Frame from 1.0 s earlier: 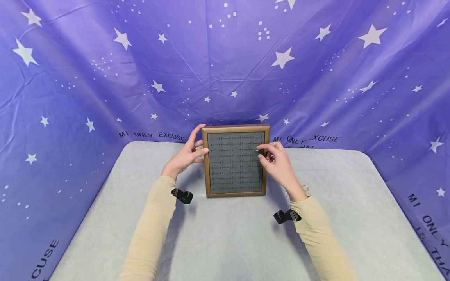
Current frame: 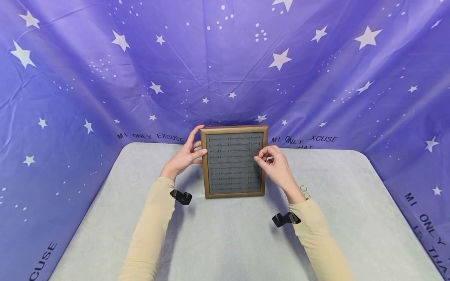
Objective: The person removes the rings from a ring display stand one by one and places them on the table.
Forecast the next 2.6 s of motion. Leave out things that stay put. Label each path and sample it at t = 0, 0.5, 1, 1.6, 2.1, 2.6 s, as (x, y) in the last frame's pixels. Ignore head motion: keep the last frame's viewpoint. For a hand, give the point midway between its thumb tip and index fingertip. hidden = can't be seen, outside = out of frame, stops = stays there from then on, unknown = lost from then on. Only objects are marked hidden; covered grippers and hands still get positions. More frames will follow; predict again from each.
small silver ring: (255, 158) (264, 168) (274, 180) (284, 193) (288, 198) (288, 197)
right hand: (261, 159) (269, 169) (279, 180) (290, 194) (294, 205) (294, 207)

